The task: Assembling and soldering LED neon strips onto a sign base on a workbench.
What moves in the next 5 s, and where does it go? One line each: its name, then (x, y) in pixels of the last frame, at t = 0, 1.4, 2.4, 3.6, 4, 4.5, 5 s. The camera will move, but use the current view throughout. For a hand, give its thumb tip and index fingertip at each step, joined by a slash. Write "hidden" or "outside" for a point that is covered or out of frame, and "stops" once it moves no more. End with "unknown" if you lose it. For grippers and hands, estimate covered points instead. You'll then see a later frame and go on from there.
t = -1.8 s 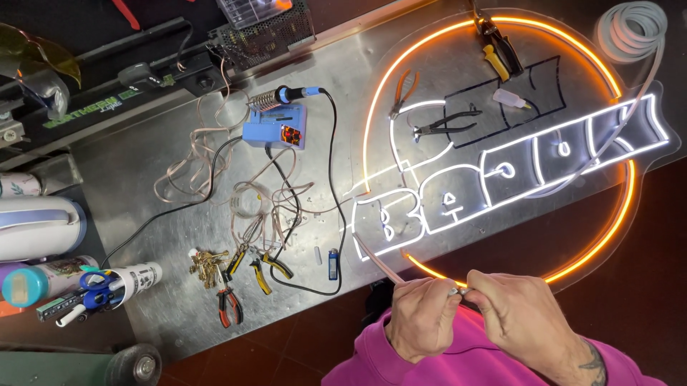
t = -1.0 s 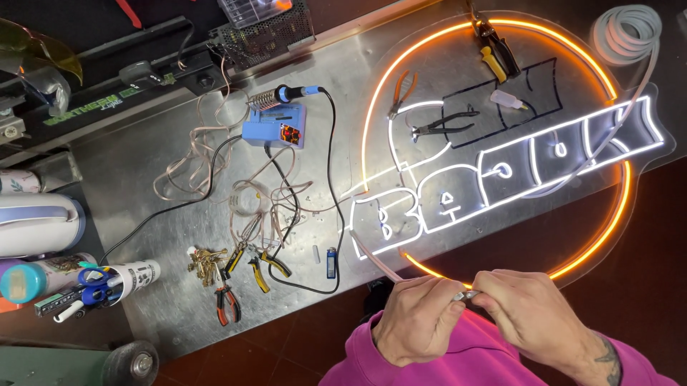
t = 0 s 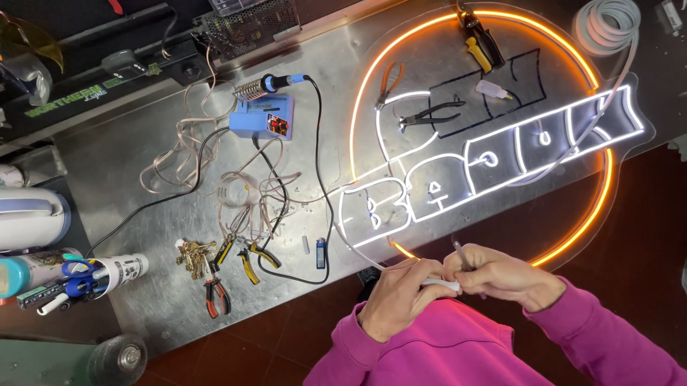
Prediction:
short white LED neon strip: (399, 273) (387, 268) (387, 271) (405, 276) (397, 280) (387, 282) (341, 302)
slim metal craft knife: (464, 258) (466, 282) (461, 290) (466, 298) (466, 297) (466, 293) (425, 263)
left hand: (452, 291)/(443, 272) (442, 284)/(442, 270) (449, 294)/(445, 277) (462, 309)/(455, 287) (460, 306)/(455, 288) (452, 305)/(450, 288) (404, 287)/(400, 272)
right hand: (456, 283)/(459, 288) (477, 295)/(456, 283) (475, 308)/(458, 279) (473, 314)/(456, 284) (478, 312)/(460, 281) (481, 306)/(462, 285) (414, 281)/(417, 286)

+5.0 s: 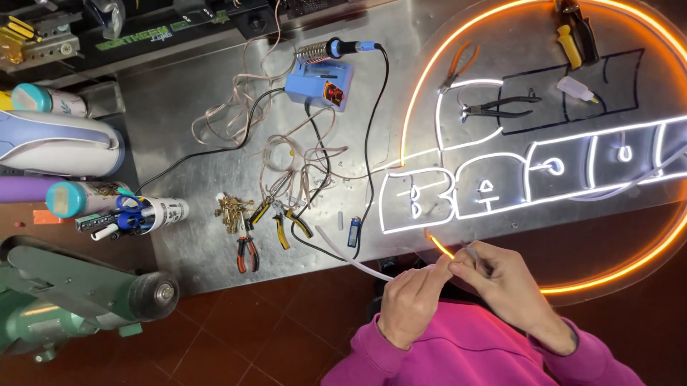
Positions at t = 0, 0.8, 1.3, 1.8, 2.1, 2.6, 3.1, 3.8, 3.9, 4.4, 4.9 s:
short white LED neon strip: (378, 274) (376, 280) (437, 244) (405, 261) (411, 237) (396, 262) (400, 264) (399, 253) (399, 253) (420, 252) (412, 250)
slim metal craft knife: (470, 255) (409, 242) (533, 209) (507, 226) (481, 233) (470, 262) (475, 267) (477, 276) stops
left hand: (447, 273)/(448, 257) (395, 274)/(372, 238) (382, 274)/(381, 264) (334, 239)/(339, 233) (414, 236)/(431, 234) (460, 256)/(466, 263) (468, 266)/(473, 259) (470, 273)/(468, 274) (471, 273)/(468, 274) (477, 284)/(469, 289) (474, 280)/(469, 284)
right hand: (455, 270)/(457, 276) (390, 259)/(391, 264) (501, 214)/(494, 222) (488, 237)/(484, 243) (469, 248)/(471, 246) (474, 270)/(478, 277) (482, 276)/(489, 282) (483, 285)/(494, 294) (483, 286)/(493, 295) (479, 285)/(489, 294) (479, 284)/(489, 291)

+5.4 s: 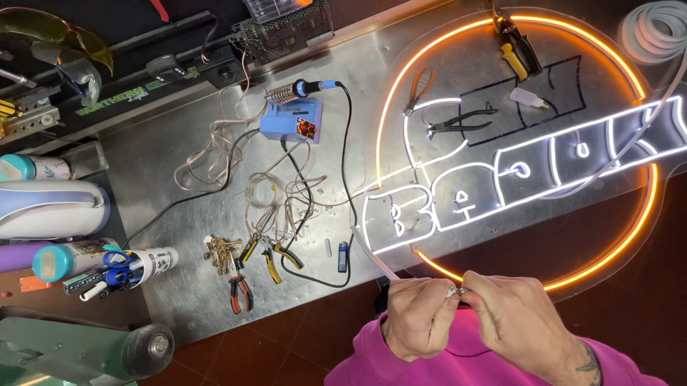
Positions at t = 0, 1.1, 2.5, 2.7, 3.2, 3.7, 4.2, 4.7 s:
short white LED neon strip: (391, 276) (388, 286) (411, 283) (412, 288) (385, 277) (390, 280) (397, 274) (425, 308)
slim metal craft knife: (463, 291) (504, 282) (478, 278) (467, 293) (470, 296) (477, 305) (472, 311) (473, 309)
left hand: (456, 294)/(454, 296) (455, 301)/(458, 300) (446, 283)/(406, 269) (449, 289)/(403, 278) (460, 296)/(408, 293) (467, 303)/(414, 297) (466, 311)/(406, 290) (472, 312)/(420, 285)
right hand: (465, 296)/(475, 301) (466, 301)/(467, 292) (474, 289)/(450, 278) (481, 304)/(453, 287) (482, 306)/(461, 295) (490, 316)/(473, 304) (483, 322)/(467, 305) (481, 320)/(466, 301)

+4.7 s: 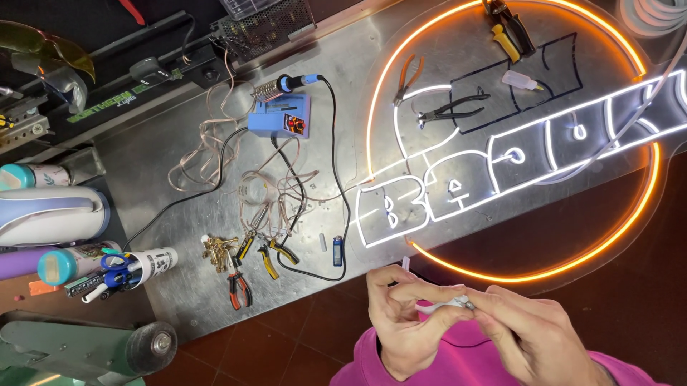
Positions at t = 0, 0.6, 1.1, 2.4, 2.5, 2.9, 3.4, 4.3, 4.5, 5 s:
short white LED neon strip: (419, 307) (416, 311) (337, 312) (293, 298) (295, 295) (293, 283) (307, 288) (297, 298) stops
slim metal craft knife: (471, 307) (470, 298) (447, 270) (310, 241) (314, 240) (314, 216) stops
left hand: (467, 311)/(414, 283) (460, 309)/(418, 263) (408, 296)/(384, 289) (343, 282)/(347, 276) (345, 279)/(349, 273) (344, 269)/(345, 263) (358, 274)/(354, 268) (343, 276)/(336, 268) (343, 279)/(336, 272) (382, 298)/(381, 291)
right hand: (477, 318)/(462, 300) (475, 311)/(460, 295) (417, 288)/(414, 299) (304, 246)/(299, 236) (317, 246)/(312, 237) (390, 255)/(386, 249) (483, 234)/(488, 227) (487, 231)/(487, 223) (495, 230)/(494, 225) (486, 231)/(486, 225)

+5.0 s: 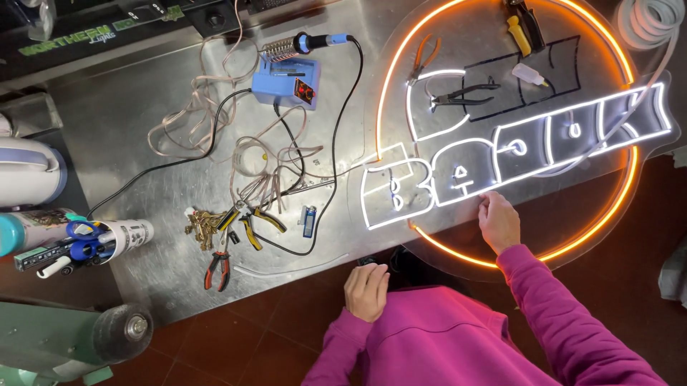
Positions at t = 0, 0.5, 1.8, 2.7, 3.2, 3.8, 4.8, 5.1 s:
short white LED neon strip: (292, 271) (292, 271) (292, 271) (292, 271) (292, 271) (301, 284) (296, 275) (297, 274)
blue-handled soldering iron: (307, 43) (307, 43) (307, 43) (303, 34) (402, 146) (422, 214) (406, 238) (403, 239)
thin piece of solder wire: hidden hidden (409, 234) (339, 307) (338, 290) hidden (416, 256) (416, 257)
left hand: (390, 271)/(388, 263) (403, 254)/(402, 248) (410, 243)/(409, 243) (339, 314)/(338, 312) (337, 297)/(333, 294) (350, 278)/(349, 276) (353, 262)/(354, 269) (351, 262)/(356, 271)
right hand: (483, 206)/(482, 200) (487, 207)/(486, 201) (417, 238)/(413, 239) (315, 29)/(315, 29) (408, 142)/(396, 143) (431, 205)/(422, 206) (410, 230)/(403, 230) (405, 231)/(398, 232)

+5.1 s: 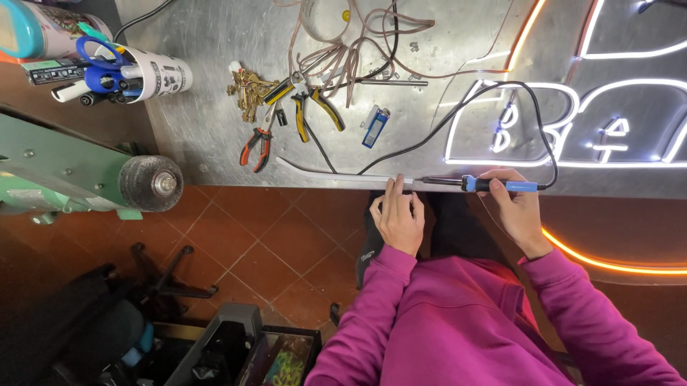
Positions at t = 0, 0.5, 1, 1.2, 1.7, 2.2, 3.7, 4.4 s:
short white LED neon strip: (346, 178) (346, 178) (346, 178) (346, 179) (346, 179) (346, 179) (346, 180) (377, 208)
blue-handled soldering iron: (478, 184) (476, 185) (476, 185) (476, 186) (477, 187) (476, 187) (491, 183) (551, 170)
left hand: (411, 190)/(412, 201) (411, 190)/(413, 200) (412, 191)/(413, 201) (412, 190)/(413, 201) (412, 192)/(414, 203) (412, 192)/(413, 201) (402, 192)/(399, 201) (308, 213)/(308, 216)
right hand: (490, 179)/(481, 176) (487, 179)/(479, 177) (487, 180)/(479, 178) (488, 181)/(480, 178) (489, 180)/(481, 179) (487, 181)/(479, 179) (506, 178)/(495, 174) (585, 165)/(570, 162)

